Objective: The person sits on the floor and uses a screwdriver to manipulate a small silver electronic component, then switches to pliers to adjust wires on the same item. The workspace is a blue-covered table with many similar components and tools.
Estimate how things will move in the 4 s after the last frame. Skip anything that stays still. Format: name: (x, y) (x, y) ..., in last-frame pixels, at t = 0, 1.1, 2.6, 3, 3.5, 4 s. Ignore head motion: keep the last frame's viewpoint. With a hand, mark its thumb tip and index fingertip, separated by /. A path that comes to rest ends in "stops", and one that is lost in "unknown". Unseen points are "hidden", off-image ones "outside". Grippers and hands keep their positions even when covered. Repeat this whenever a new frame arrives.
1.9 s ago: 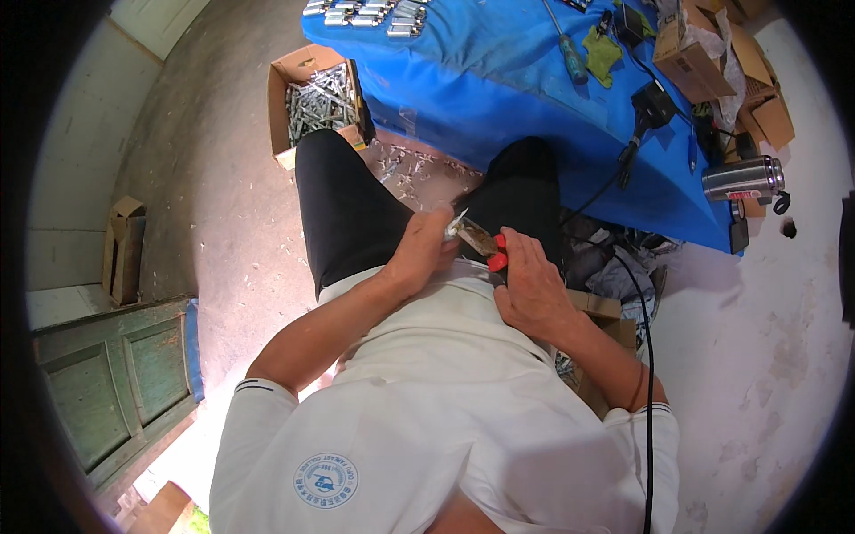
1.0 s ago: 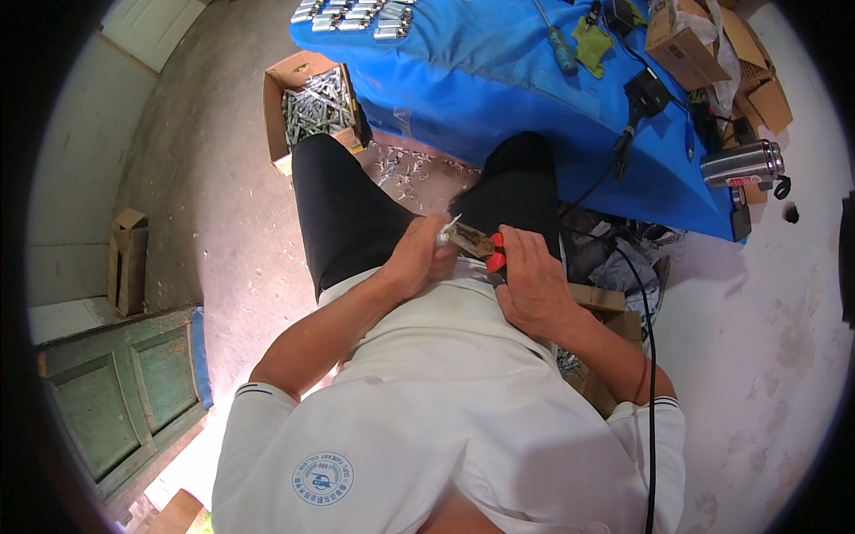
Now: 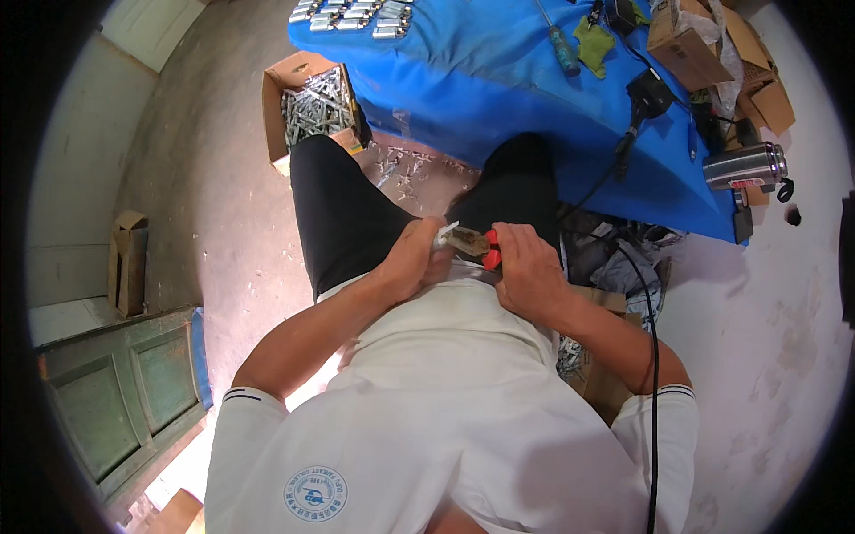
red-handled pliers: (489, 248) (493, 263) (481, 264) (477, 265) (482, 263) (497, 261)
small silver electronic component: (442, 239) (452, 239) (455, 233) (451, 238) (453, 238) (465, 231)
left hand: (442, 225)/(430, 256) (448, 224)/(438, 257) (450, 222)/(441, 248) (449, 230)/(440, 257) (449, 226)/(443, 258) (459, 211)/(454, 244)
right hand: (503, 271)/(499, 230) (498, 292)/(502, 250) (476, 285)/(487, 251) (474, 282)/(483, 249) (480, 281)/(485, 249) (493, 289)/(503, 253)

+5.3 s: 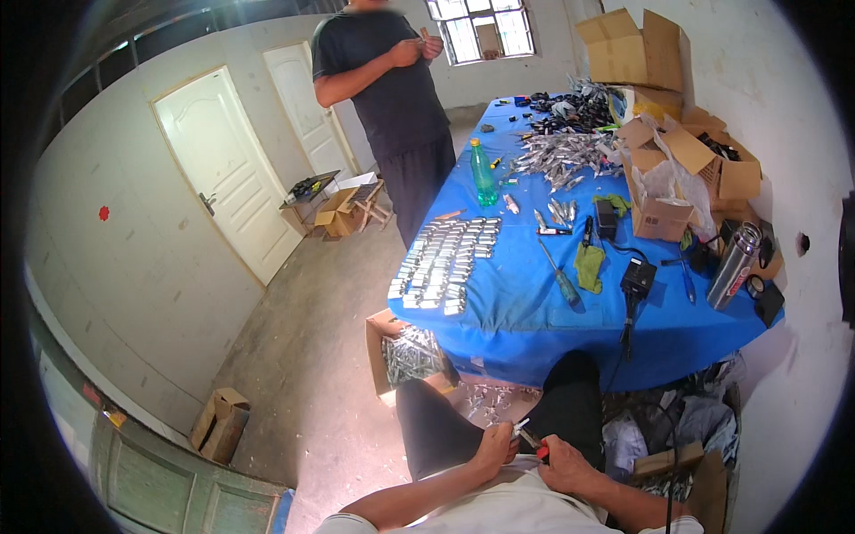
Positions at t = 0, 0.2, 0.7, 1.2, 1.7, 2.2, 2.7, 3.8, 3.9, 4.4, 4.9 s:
right hand: (541, 466)/(546, 447) (541, 469)/(547, 450) (539, 464)/(544, 445) (543, 461)/(547, 441) (541, 455)/(545, 436) (554, 450)/(548, 431) (552, 466)/(550, 441) stops

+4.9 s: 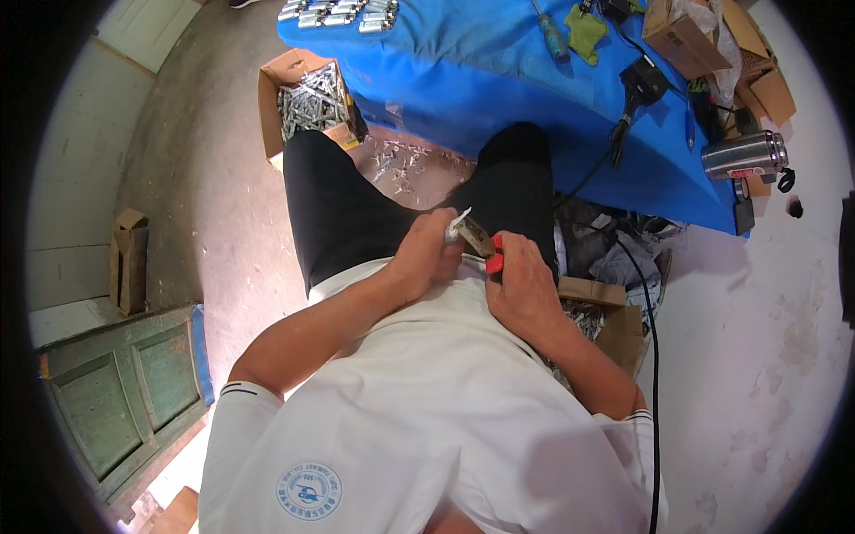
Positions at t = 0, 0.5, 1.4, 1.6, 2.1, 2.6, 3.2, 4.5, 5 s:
red-handled pliers: (492, 254) (491, 253) (490, 248) (489, 249) (494, 249) (493, 248) (491, 228) (489, 248) (491, 254)
right hand: (498, 274)/(501, 240) (496, 274)/(499, 241) (492, 262)/(492, 233) (492, 262)/(490, 235) (496, 260)/(496, 235) (496, 262)/(496, 235) (491, 232)/(491, 211) (495, 273)/(496, 237) (497, 278)/(497, 240)

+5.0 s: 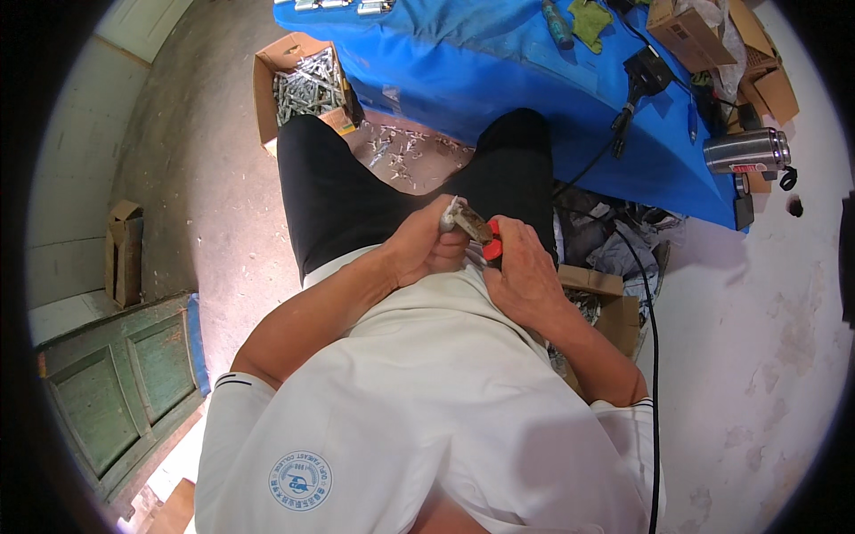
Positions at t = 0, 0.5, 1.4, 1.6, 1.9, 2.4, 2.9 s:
red-handled pliers: (490, 240) (497, 240) (493, 238) (496, 240) (503, 245) (512, 212) (555, 196)
right hand: (496, 265)/(497, 226) (503, 257)/(503, 225) (497, 256)/(499, 228) (497, 255)/(497, 231) (501, 257)/(499, 229) (498, 235)/(492, 216) (540, 217)/(521, 194)

